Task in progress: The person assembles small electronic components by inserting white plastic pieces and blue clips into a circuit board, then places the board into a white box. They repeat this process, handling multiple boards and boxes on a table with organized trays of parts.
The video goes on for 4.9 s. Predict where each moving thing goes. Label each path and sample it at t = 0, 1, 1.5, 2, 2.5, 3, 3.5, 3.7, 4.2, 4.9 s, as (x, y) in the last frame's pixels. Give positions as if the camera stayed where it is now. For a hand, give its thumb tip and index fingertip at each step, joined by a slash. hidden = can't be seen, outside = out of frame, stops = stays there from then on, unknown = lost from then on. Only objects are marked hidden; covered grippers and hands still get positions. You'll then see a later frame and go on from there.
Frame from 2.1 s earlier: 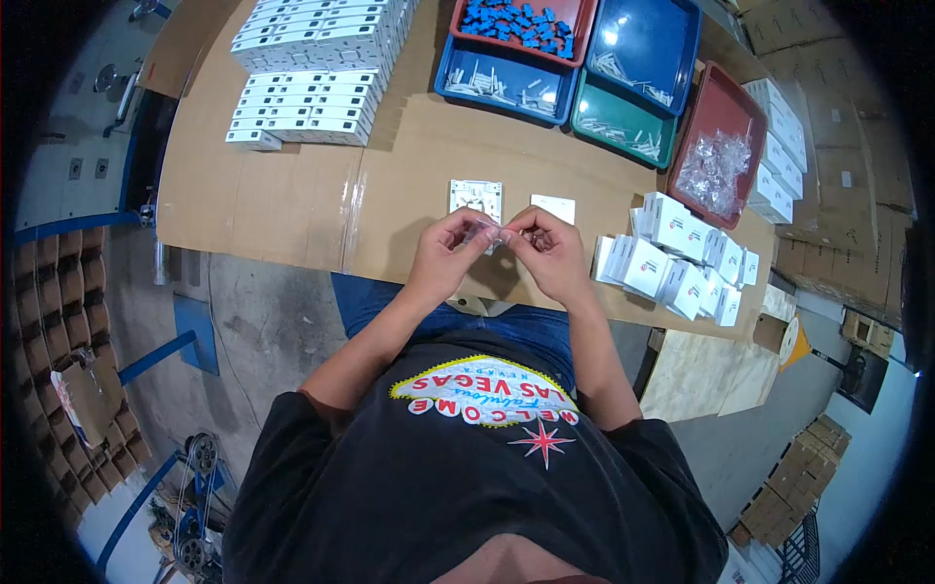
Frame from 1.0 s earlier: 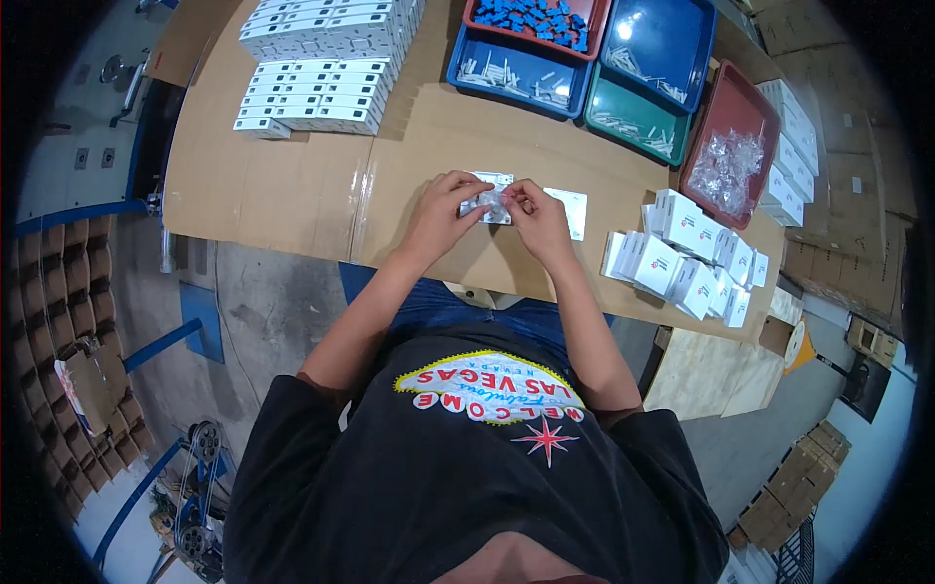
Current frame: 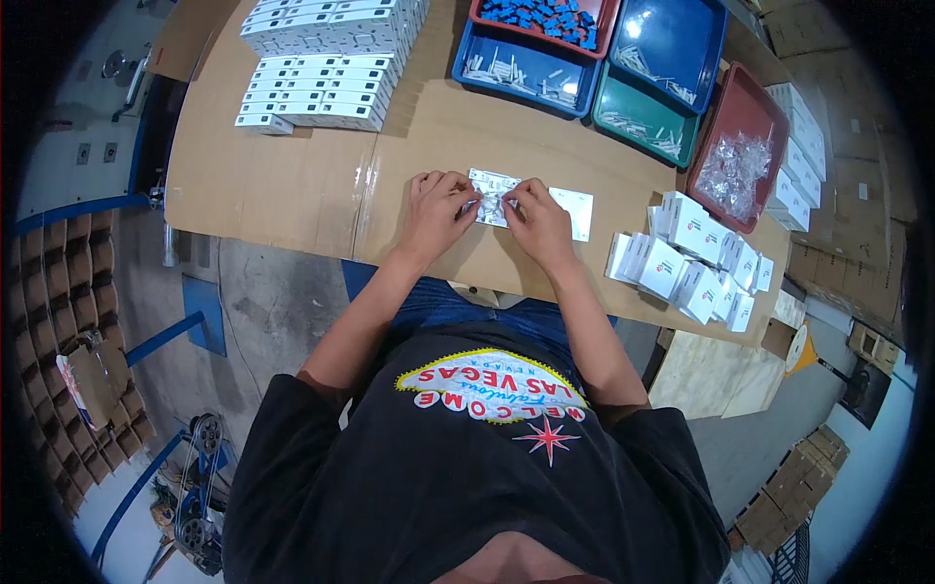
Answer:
left hand: (475, 208)/(477, 198) (477, 204)/(477, 198) (474, 221)/(482, 210) (472, 221)/(481, 206) (478, 221)/(483, 209) (474, 221)/(479, 204) (483, 224)/(476, 165) (484, 230)/(473, 167) (476, 230)/(460, 175) (477, 235)/(462, 186)
right hand: (506, 208)/(509, 202) (506, 217)/(506, 211) (498, 223)/(499, 216) (495, 224)/(498, 216) (494, 221)/(501, 213) (497, 214)/(502, 208) (547, 214)/(548, 201) (566, 214)/(580, 197) (548, 209)/(572, 185) (571, 127)/(580, 117)

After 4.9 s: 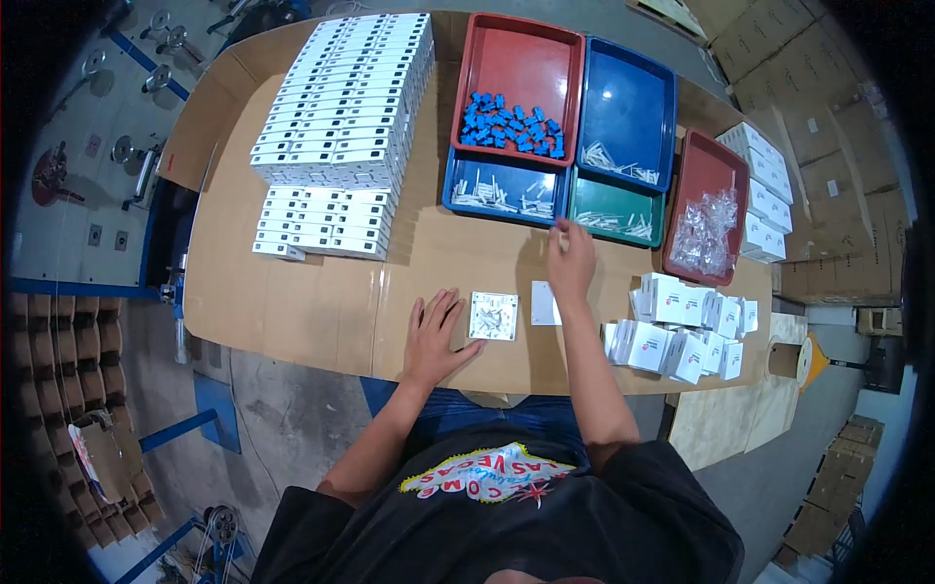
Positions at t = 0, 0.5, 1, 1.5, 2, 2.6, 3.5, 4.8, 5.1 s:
blue plastic connector clip: hidden hidden (555, 152) (581, 258) (579, 264) (544, 292) (480, 299) stops
right hand: (552, 233)/(558, 222) (546, 152)/(551, 142) (553, 164)/(556, 155) (573, 271)/(601, 261) (572, 276)/(592, 252) (574, 297)/(545, 273) (491, 309)/(488, 287) (489, 309)/(486, 291) (491, 307)/(487, 282)

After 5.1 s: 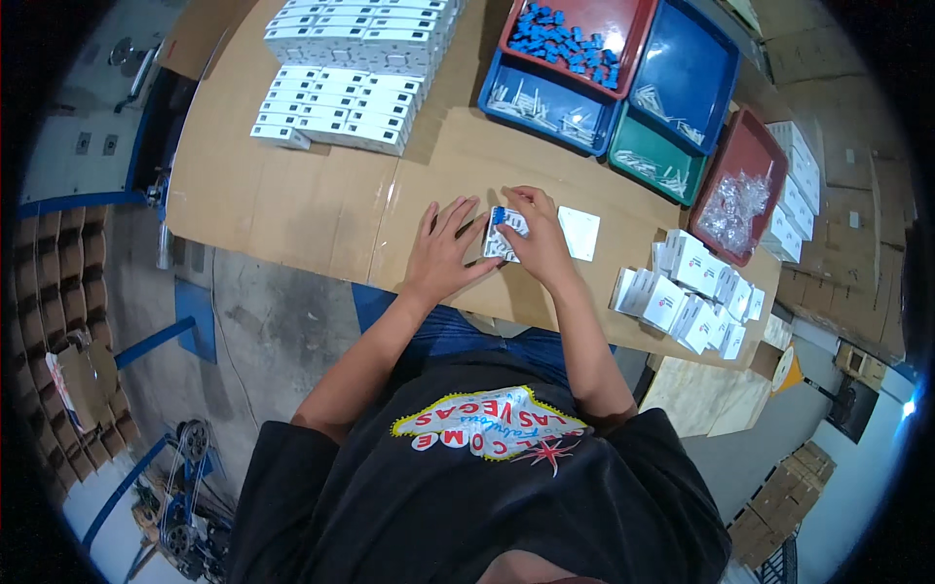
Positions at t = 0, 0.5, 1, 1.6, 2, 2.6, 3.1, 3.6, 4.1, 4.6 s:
small clear plastic bag of parts: (500, 244) (500, 244) (501, 256) (519, 263) (514, 255) hidden hidden hidden hidden hidden
white square plastic box base: (504, 235) (509, 227) (499, 247) (515, 256) (512, 249) (522, 250) (525, 254) (527, 251) (532, 226) (516, 230)
white square box lid with logo: (577, 232) (572, 229) (605, 251) (621, 271) (623, 259) (551, 267) (543, 262) (540, 258) (540, 234) (522, 239)
left hand: (497, 262)/(487, 213) (496, 255)/(487, 195) (476, 256)/(492, 208) (485, 220)/(529, 216) (484, 213)/(526, 208) (503, 215)/(544, 212) (507, 216)/(546, 215) (504, 214)/(546, 216) (535, 227)/(544, 218) (509, 225)/(521, 220)
right hand: (510, 224)/(510, 196) (563, 237)/(601, 210) (610, 250)/(599, 227) (648, 245)/(616, 218) (656, 247)/(618, 203) (524, 297)/(544, 226) (524, 296)/(538, 227) (523, 297)/(538, 228) (535, 255)/(573, 201) (523, 267)/(517, 268)

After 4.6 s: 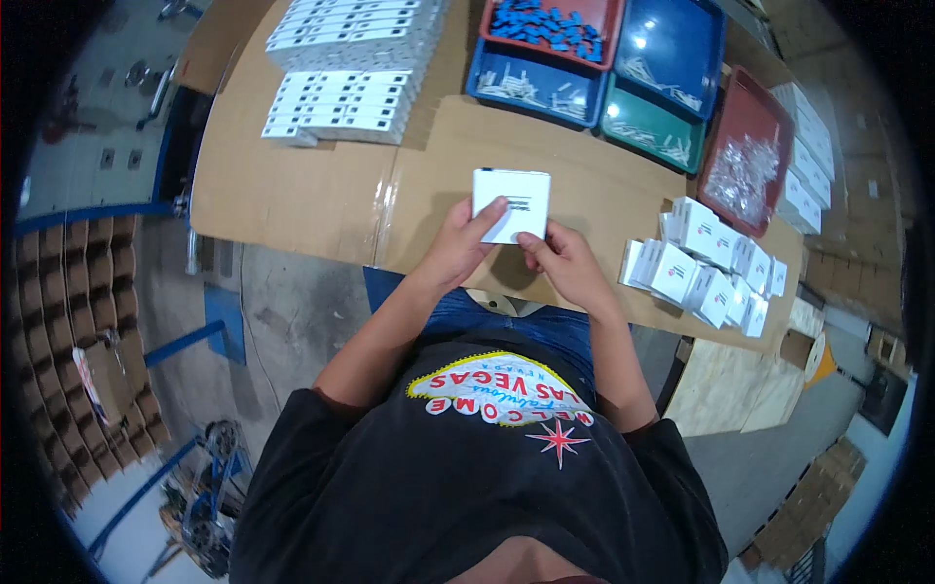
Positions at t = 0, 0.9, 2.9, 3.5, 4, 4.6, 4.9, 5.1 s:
white square plastic box base: (510, 204) (503, 200) (549, 237) (553, 213) (571, 254) (567, 224) (522, 202) (522, 198)
white square box lid with logo: (510, 207) (495, 200) (547, 249) (550, 224) (571, 261) (564, 234) (526, 209) (526, 198)
left hand: (499, 198)/(513, 194) (470, 189)/(514, 181) (547, 258)/(549, 227) (538, 222)/(541, 201) (554, 273)/(559, 231) (555, 239)/(556, 208) (515, 213)/(515, 184) (477, 209)/(498, 183)
right hand: (518, 239)/(516, 243) (503, 232)/(521, 231) (612, 202)/(571, 220) (616, 184)/(577, 202) (651, 223)/(597, 235) (633, 190)/(591, 211) (578, 185)/(583, 176) (510, 209)/(528, 176)

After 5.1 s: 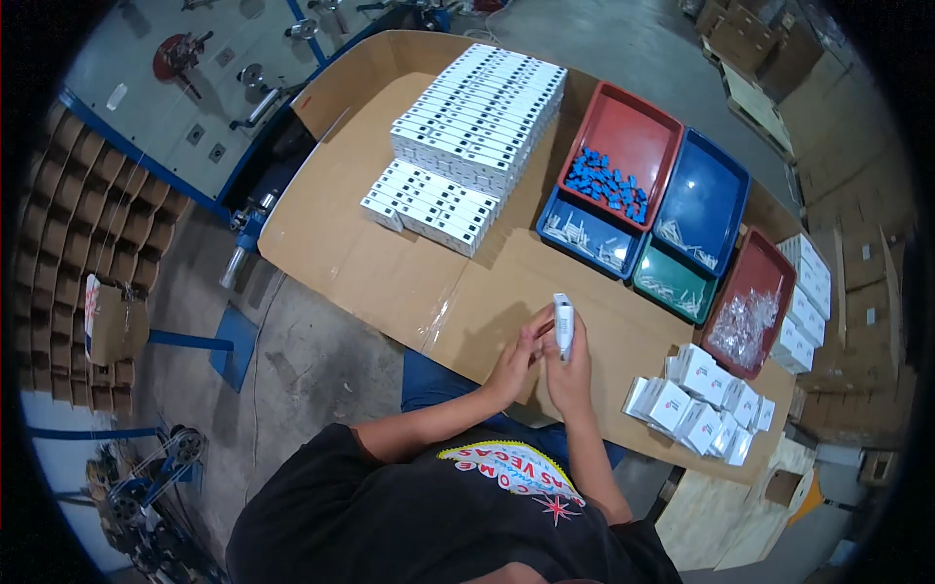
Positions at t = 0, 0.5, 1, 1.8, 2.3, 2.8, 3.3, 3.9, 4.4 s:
white square plastic box base: (562, 326) (538, 262) (436, 211) (427, 196) (400, 140) (408, 145) (410, 148) hidden hidden
white square box lid with logo: (565, 327) (538, 262) (434, 205) (425, 200) (399, 145) (407, 150) (409, 153) hidden hidden
left hand: (525, 327)/(543, 311) (448, 293)/(447, 285) (458, 302)/(450, 294) (459, 304)/(451, 297) (461, 303)/(453, 295) (460, 303)/(453, 296) (458, 302)/(451, 296) (442, 299)/(438, 290) (434, 284)/(429, 275)
right hand: (551, 333)/(569, 309) (546, 272)/(546, 266) (469, 219)/(454, 201) (444, 210)/(455, 186) (413, 153)/(412, 136) (422, 160)/(424, 145) (423, 159)/(429, 144) (571, 349)/(573, 348) (648, 409)/(672, 381)

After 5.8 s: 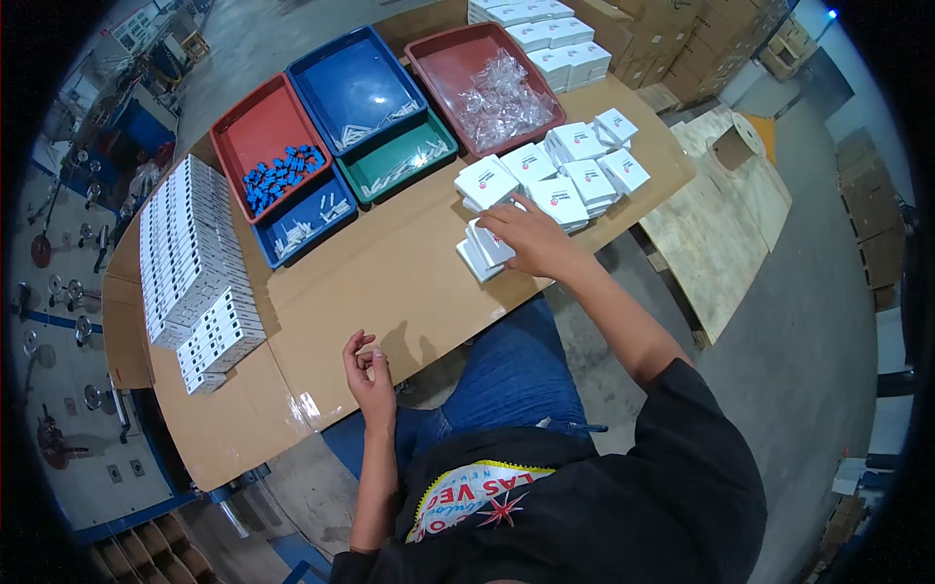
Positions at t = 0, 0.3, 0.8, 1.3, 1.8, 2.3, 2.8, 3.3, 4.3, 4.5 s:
closed white square box with logo: (494, 241) (475, 255) (396, 337) (389, 353) (390, 359) (390, 360) (352, 357) (365, 349) (382, 352) (377, 355)
left hand: (377, 351)/(360, 332) (384, 348)/(370, 328) (385, 338)/(385, 299) (357, 338)/(411, 316) (356, 344)/(405, 320) (366, 346)/(411, 324) (398, 374)/(335, 336) (412, 365)/(334, 334) (353, 346)/(397, 320) (352, 347)/(392, 326)
right hand: (510, 256)/(482, 227) (486, 285)/(458, 240) (426, 359)/(401, 312) (399, 325)/(386, 324) (410, 323)/(382, 335) (422, 299)/(392, 309) (404, 321)/(386, 315) (404, 320)/(387, 316) (405, 321)/(390, 305) (390, 368)/(372, 329)

